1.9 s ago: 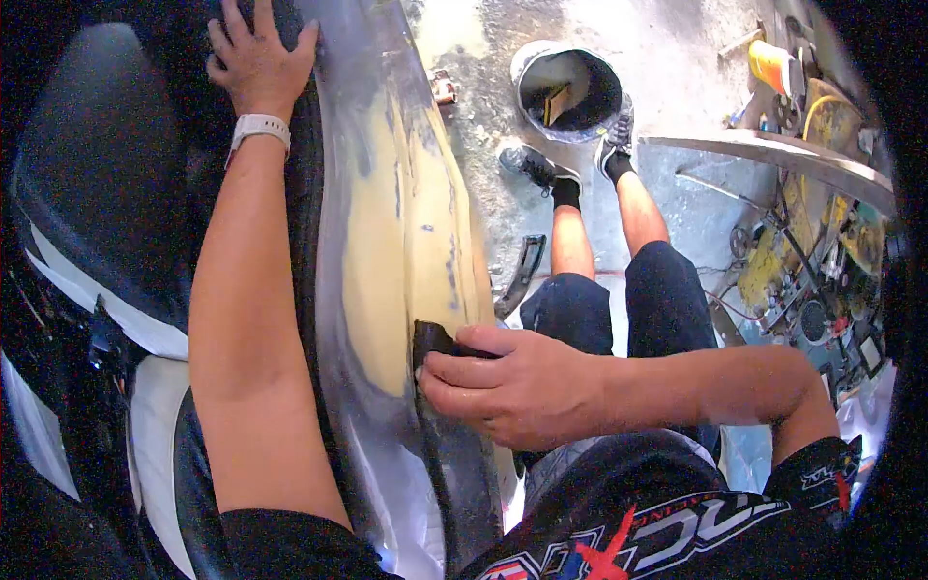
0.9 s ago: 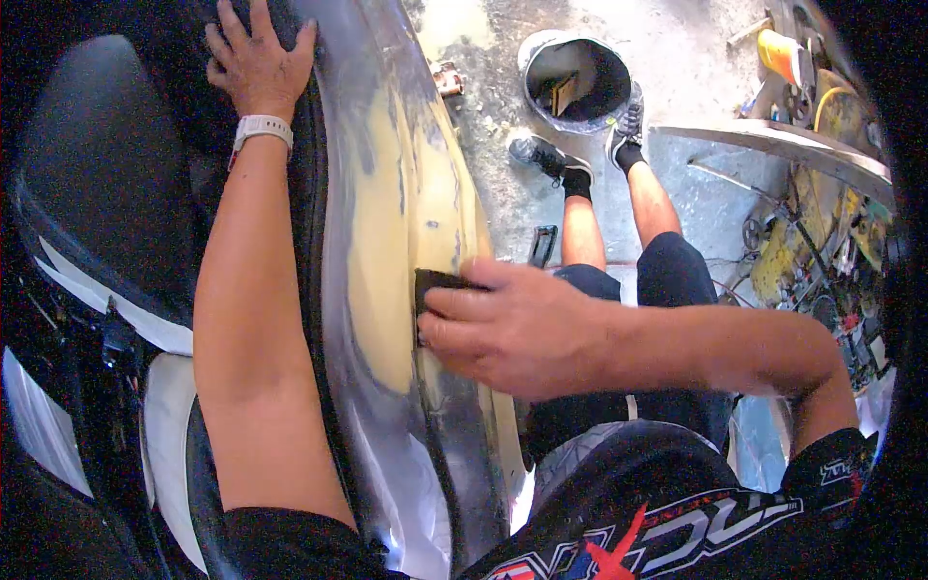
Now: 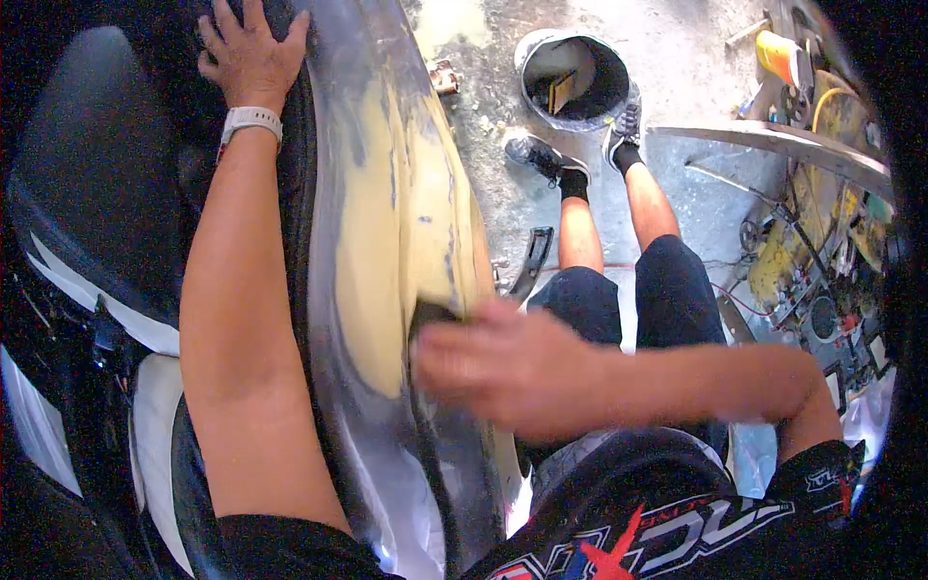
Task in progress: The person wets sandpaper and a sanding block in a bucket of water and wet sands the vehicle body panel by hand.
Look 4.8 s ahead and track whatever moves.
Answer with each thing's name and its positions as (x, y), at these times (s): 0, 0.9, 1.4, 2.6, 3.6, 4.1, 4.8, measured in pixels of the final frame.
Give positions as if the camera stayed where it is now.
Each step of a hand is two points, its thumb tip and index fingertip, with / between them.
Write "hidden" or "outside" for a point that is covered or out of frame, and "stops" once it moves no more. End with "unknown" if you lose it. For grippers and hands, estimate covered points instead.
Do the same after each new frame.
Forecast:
dark folded sandpaper: (432, 319) (438, 148) (425, 151) (407, 65) (410, 130) (399, 131) (362, 36)
right hand: (463, 406)/(448, 382) (474, 208)/(424, 175) (457, 202)/(408, 166) (432, 107)/(386, 70) (451, 183)/(399, 137) (451, 196)/(386, 155) (411, 88)/(350, 61)

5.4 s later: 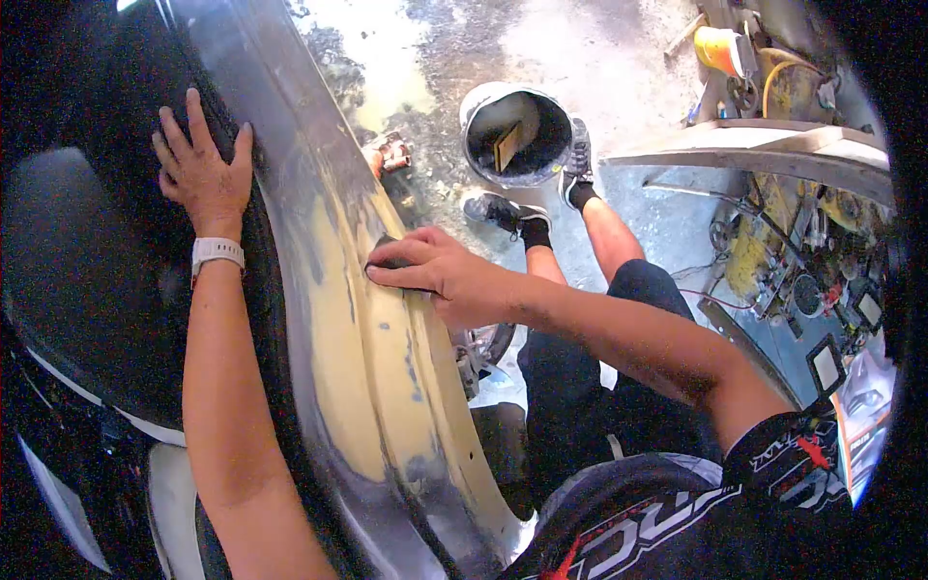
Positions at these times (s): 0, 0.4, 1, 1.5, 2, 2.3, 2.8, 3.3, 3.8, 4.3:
dark folded sandpaper: (386, 254) (376, 215) (398, 233) (393, 230) (396, 234) (402, 237) (376, 251) (376, 226) (380, 240) (383, 235)
right hand: (421, 296)/(374, 275) (401, 251)/(357, 228) (401, 274)/(359, 252) (405, 275)/(353, 237) (414, 276)/(363, 248) (421, 268)/(376, 240) (398, 298)/(363, 255) (400, 268)/(365, 236) (401, 283)/(361, 247) (403, 274)/(365, 239)

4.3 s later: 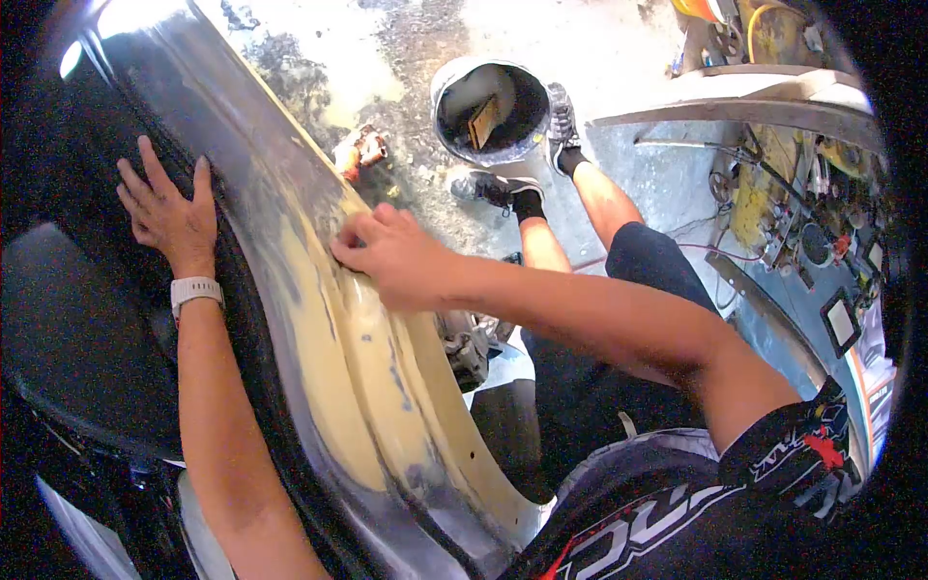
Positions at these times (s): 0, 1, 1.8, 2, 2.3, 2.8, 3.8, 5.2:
dark folded sandpaper: (355, 242) (352, 216) (365, 250) (354, 212) (362, 223) (362, 248) (388, 280) (384, 333)
right hand: (382, 279)/(338, 249) (374, 257)/(319, 226) (388, 288)/(345, 268) (379, 245)/(335, 227) (390, 258)/(340, 234) (399, 297)/(351, 272) (428, 326)/(381, 293) (437, 366)/(381, 336)

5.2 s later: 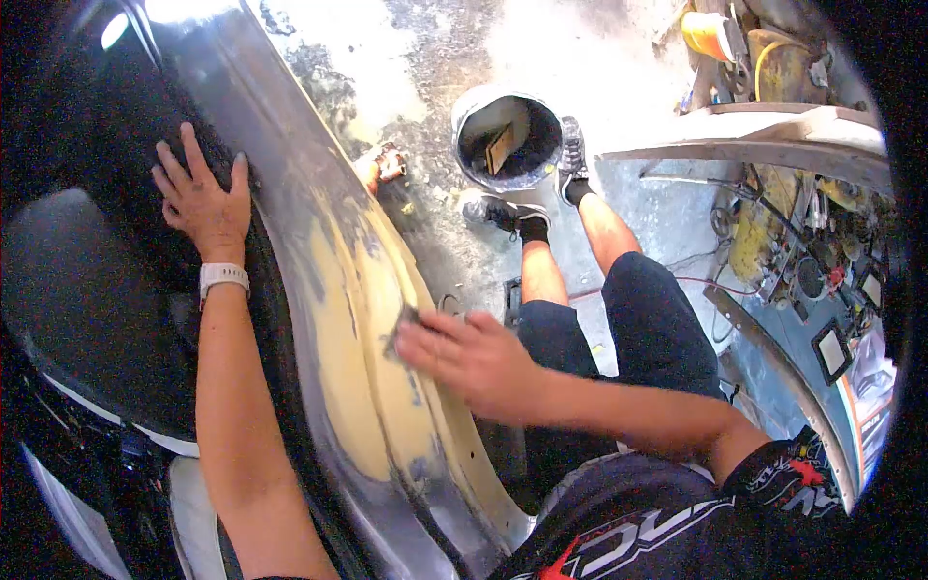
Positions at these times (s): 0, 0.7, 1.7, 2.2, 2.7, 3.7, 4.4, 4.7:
dark folded sandpaper: (403, 332) (389, 284) (374, 298) (377, 274) (368, 239) (414, 342) (537, 159) hidden
left hand: (239, 154)/(189, 123) (239, 153)/(187, 124) (236, 158)/(184, 128) (238, 154)/(184, 124) (238, 151)/(185, 123) (237, 152)/(187, 124) (528, 102)/(470, 81) (588, 230)/(573, 196)
right hand: (447, 367)/(400, 335) (430, 325)/(387, 290) (412, 336)/(367, 310) (412, 319)/(370, 287) (403, 277)/(362, 253) (472, 351)/(403, 348) (551, 179)/(526, 162) (499, 145)/(489, 131)

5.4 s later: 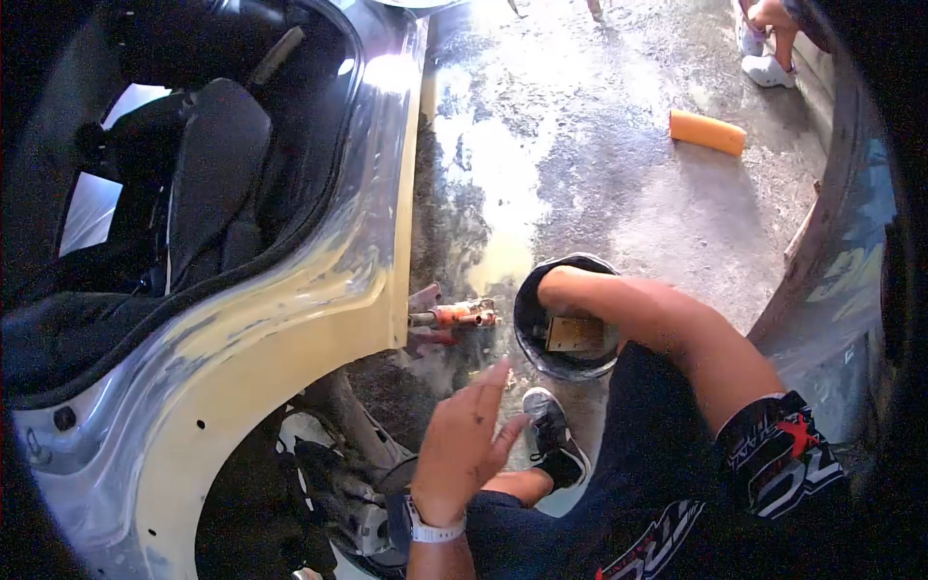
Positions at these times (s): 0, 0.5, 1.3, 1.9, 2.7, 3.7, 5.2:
dark folded sandpaper: hidden hidden (434, 323) (389, 276) (394, 245) (395, 262) (410, 296)
left hand: (526, 419)/(507, 362) (495, 455)/(473, 394) (508, 451)/(489, 392) (526, 446)/(514, 414) (541, 468)/(545, 413) (549, 470)/(558, 412) (547, 459)/(550, 403)
right hand: (549, 313)/(547, 308) (510, 318)/(474, 293) (441, 314)/(398, 289) (410, 311)/(386, 275) (419, 292)/(382, 255) (411, 304)/(386, 265) (415, 301)/(386, 261)

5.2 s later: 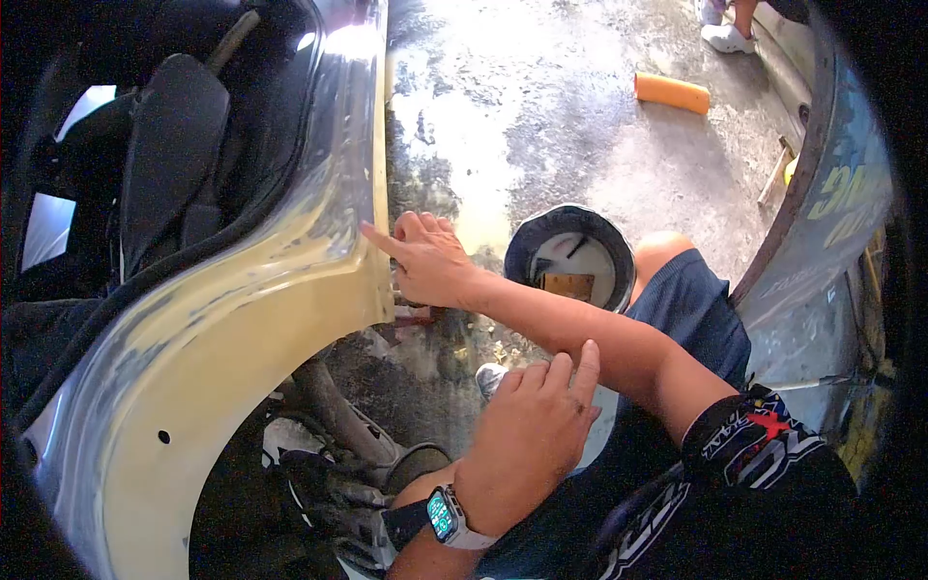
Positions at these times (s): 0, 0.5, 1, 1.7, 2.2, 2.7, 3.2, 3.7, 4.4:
dark folded sandpaper: (397, 258) (397, 256) (423, 289) (518, 273) (532, 283) (528, 289) (534, 328) (548, 343) (551, 273)
left hand: (593, 411)/(586, 348) (595, 411)/(588, 347) (584, 396)/(579, 337) (512, 303)/(493, 300) (524, 304)/(504, 308) (513, 295)/(517, 304) (507, 311)/(503, 324) (519, 354)/(520, 357) (282, 505)/(278, 503)
right hand: (403, 264)/(367, 222) (399, 264)/(373, 218) (421, 300)/(396, 267) (533, 291)/(521, 259) (544, 307)/(517, 263) (527, 305)/(513, 288) (521, 312)/(521, 318) (524, 316)/(527, 321) (551, 274)/(555, 262)

